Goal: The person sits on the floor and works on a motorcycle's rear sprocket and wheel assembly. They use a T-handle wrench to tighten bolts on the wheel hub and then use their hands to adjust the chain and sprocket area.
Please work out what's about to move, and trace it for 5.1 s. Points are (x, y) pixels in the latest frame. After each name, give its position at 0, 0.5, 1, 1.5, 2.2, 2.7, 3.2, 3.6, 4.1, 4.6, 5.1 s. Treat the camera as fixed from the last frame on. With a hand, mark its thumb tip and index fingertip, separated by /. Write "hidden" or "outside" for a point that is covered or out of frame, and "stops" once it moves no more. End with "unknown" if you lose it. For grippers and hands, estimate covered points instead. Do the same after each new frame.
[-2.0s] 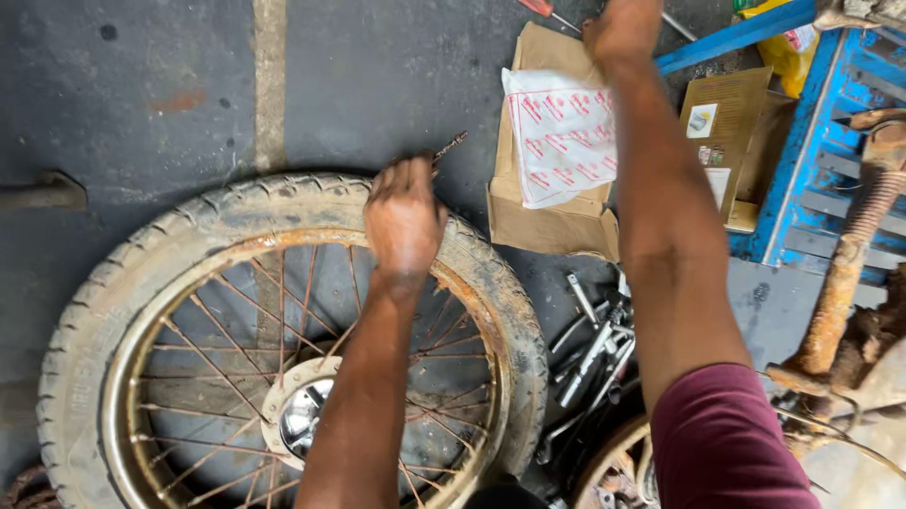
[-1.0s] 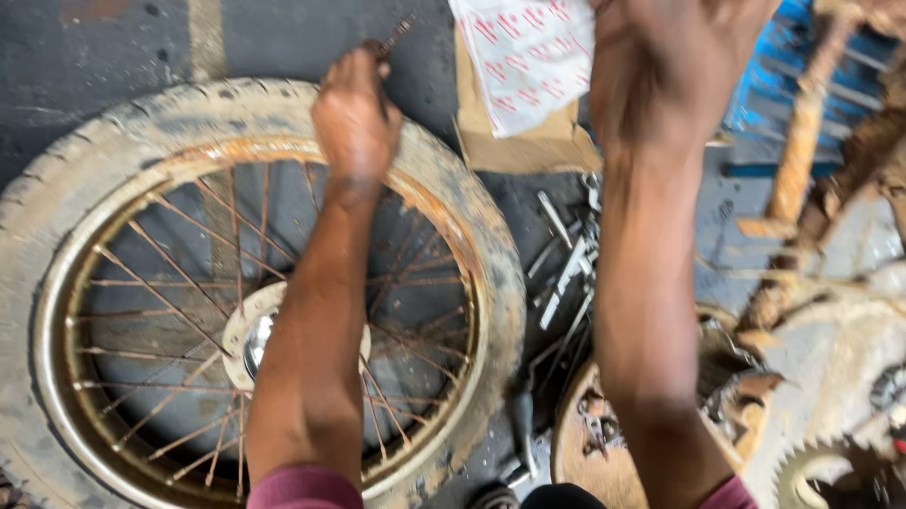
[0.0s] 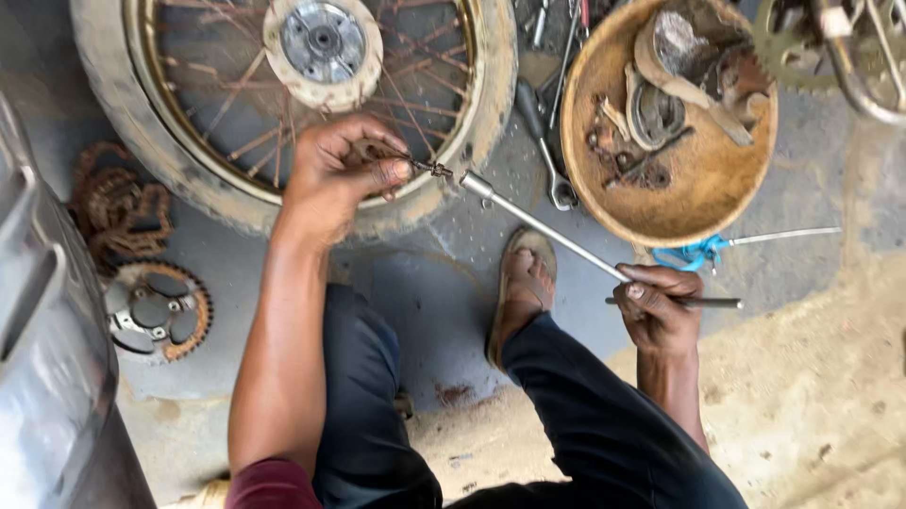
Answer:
steel T-handle socket wrench: (573, 247) (566, 261) (553, 251) (550, 257) (547, 253) (538, 255) (526, 248) (512, 226) (506, 220) (510, 223) (500, 219)
rusty chain adjuster bolt: (411, 160) (390, 190) (389, 186) (403, 206) (412, 196) (436, 189) (400, 177) (361, 144) (342, 141) (331, 131) (306, 139)
left hand: (403, 166)/(394, 147) (393, 198)/(389, 187) (398, 194)/(395, 186) (396, 205)/(412, 204) (408, 175)/(407, 196) (406, 167)/(420, 157) (378, 135)/(380, 142) (343, 114)/(342, 123) (331, 115)/(321, 123) (324, 115)/(311, 120) (299, 127)/(291, 129)
right hand: (636, 290)/(630, 266) (640, 309)/(634, 286) (632, 297)/(621, 275) (626, 290)/(603, 277) (617, 295)/(605, 279) (596, 287)/(580, 280) (573, 289)/(575, 276) (584, 279)/(632, 223) (597, 273)/(622, 248) (583, 269)/(587, 245) (628, 265)/(561, 269)

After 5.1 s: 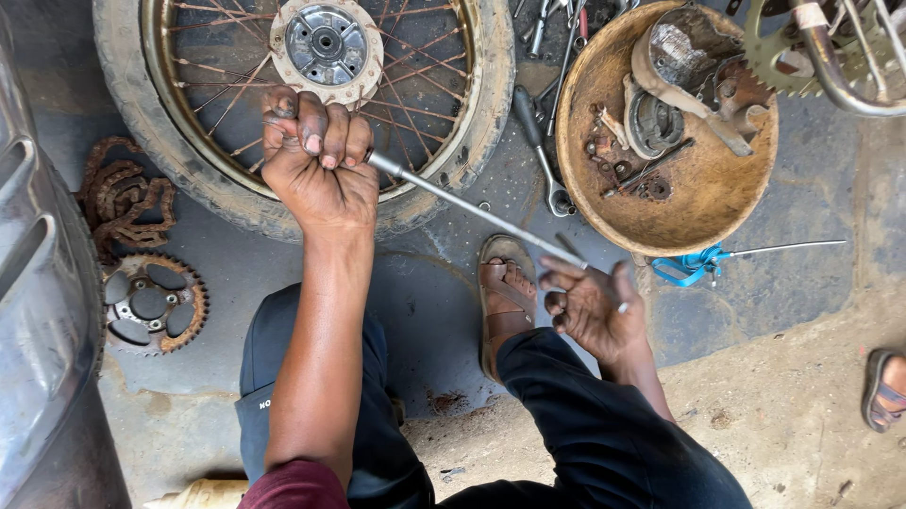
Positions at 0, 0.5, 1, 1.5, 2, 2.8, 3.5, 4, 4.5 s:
steel T-handle socket wrench: (493, 219) (503, 220) (475, 221) (497, 216) (487, 210) (476, 207) (486, 202) (547, 198) (527, 203)
rusty chain adjuster bolt: (297, 127) (299, 125) (286, 120) (277, 117) (266, 116) (273, 120) (279, 109) (328, 108) (312, 122)
left hand: (290, 115)/(284, 117) (292, 112)/(285, 120) (285, 108)/(281, 116) (270, 108)/(272, 116) (239, 108)/(262, 115) (253, 112)/(263, 119) (279, 99)/(266, 109) (319, 94)/(320, 107) (298, 113)/(302, 120)
right hand: (620, 268)/(553, 271) (595, 243)/(603, 222) (587, 275)/(584, 247) (603, 272)/(588, 240) (585, 270)/(589, 232) (607, 256)/(634, 219) (594, 234)/(567, 206) (604, 247)/(624, 205) (605, 267)/(615, 220)

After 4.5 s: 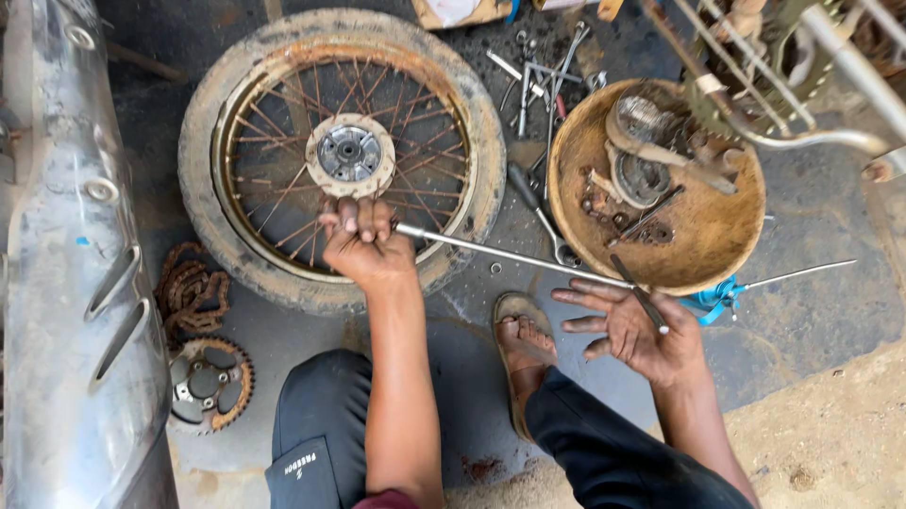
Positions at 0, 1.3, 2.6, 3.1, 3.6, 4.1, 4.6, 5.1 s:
steel T-handle socket wrench: (529, 260) (551, 309) (555, 315) stops
rusty chain adjuster bolt: (340, 215) (369, 200) (611, 201) hidden hidden hidden (719, 110) (722, 112)
left hand: (329, 209)/(332, 214) (355, 195)/(359, 202) (584, 183)/(585, 169) (689, 79)/(690, 68) (705, 76)/(705, 69) (705, 70)/(701, 70) (714, 70)/(707, 71) (704, 72)/(705, 75)
right hand: (610, 310)/(611, 266) (604, 339)/(605, 323) (644, 235)/(653, 226) (715, 146)/(730, 140) (728, 136)/(733, 144) (722, 143)/(734, 135) (709, 149)/(723, 145) (722, 142)/(739, 137)

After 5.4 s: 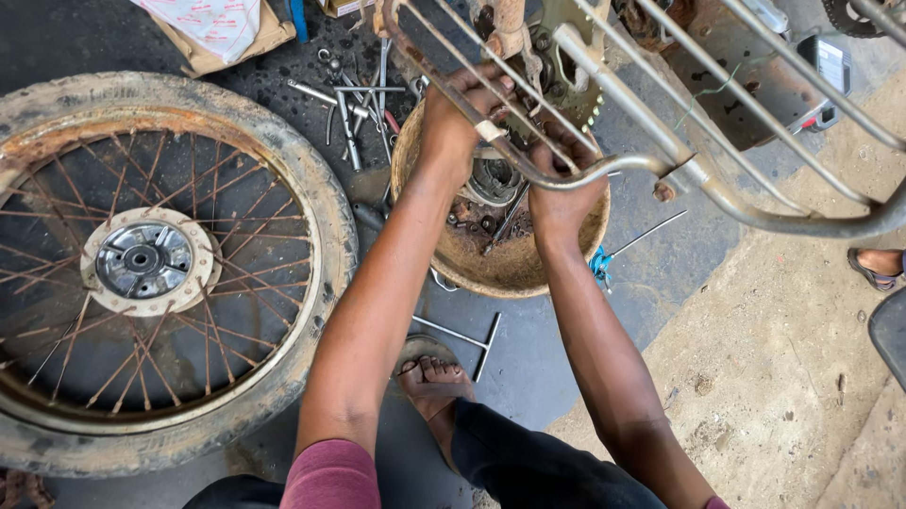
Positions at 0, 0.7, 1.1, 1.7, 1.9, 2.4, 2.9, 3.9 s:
small metal ring washer: hidden hidden (378, 330) (382, 316) (383, 312) (420, 237) (403, 204) hidden
left hand: (500, 87)/(499, 74) (456, 390)/(460, 308) (386, 418)/(342, 348) (340, 448)/(273, 363) (354, 395)/(326, 314) (421, 243)/(429, 211) (403, 202)/(398, 177) (498, 100)/(486, 103)
right hand: (542, 139)/(553, 123) (503, 401)/(494, 315) (421, 404)/(429, 330) (385, 332)/(367, 311) (377, 330)/(371, 312) (432, 219)/(424, 212) (411, 192)/(406, 191) (554, 147)/(557, 133)

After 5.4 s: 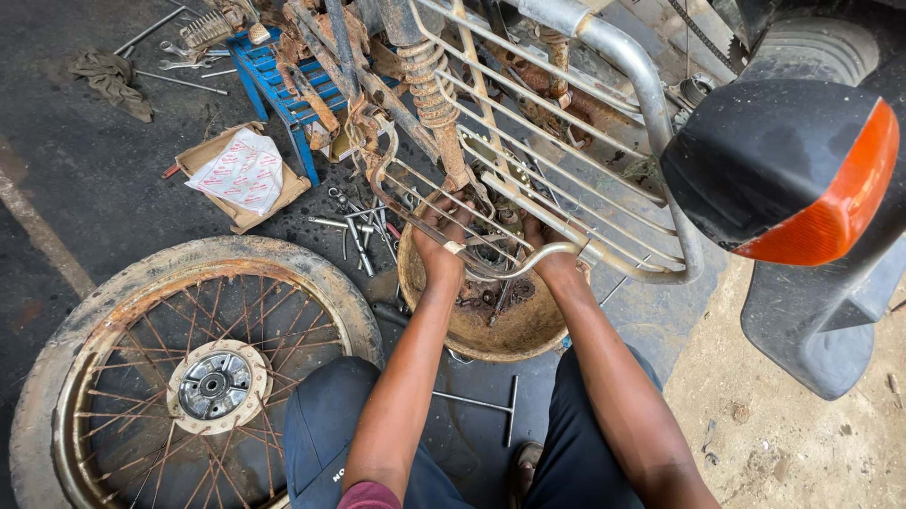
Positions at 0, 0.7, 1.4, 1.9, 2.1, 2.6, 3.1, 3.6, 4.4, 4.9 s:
right hand: (531, 213)/(532, 205) (528, 214)/(529, 206) (524, 208)/(525, 199) (525, 208)/(525, 205) (525, 208)/(525, 205) (525, 210)/(526, 207) (525, 208)/(525, 201) (524, 206)/(525, 198) (524, 206)/(525, 198) (522, 206)/(526, 188)

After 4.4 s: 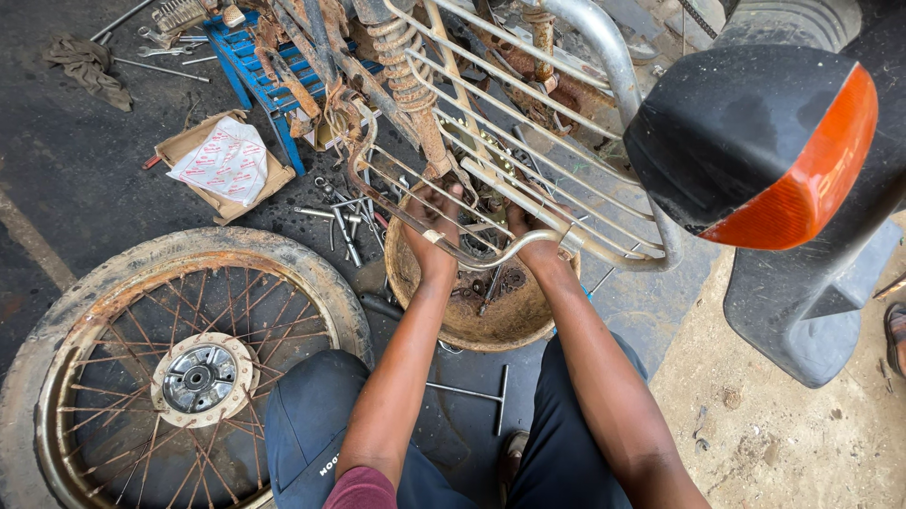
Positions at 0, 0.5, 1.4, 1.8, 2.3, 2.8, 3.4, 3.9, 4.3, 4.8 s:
right hand: (511, 193)/(512, 185) (509, 193)/(512, 174) (480, 216)/(478, 198) (459, 224)/(463, 201) (452, 223)/(462, 194) (455, 229)/(462, 196) (456, 223)/(463, 198) (458, 223)/(466, 198) (455, 215)/(466, 202) (457, 215)/(468, 200)

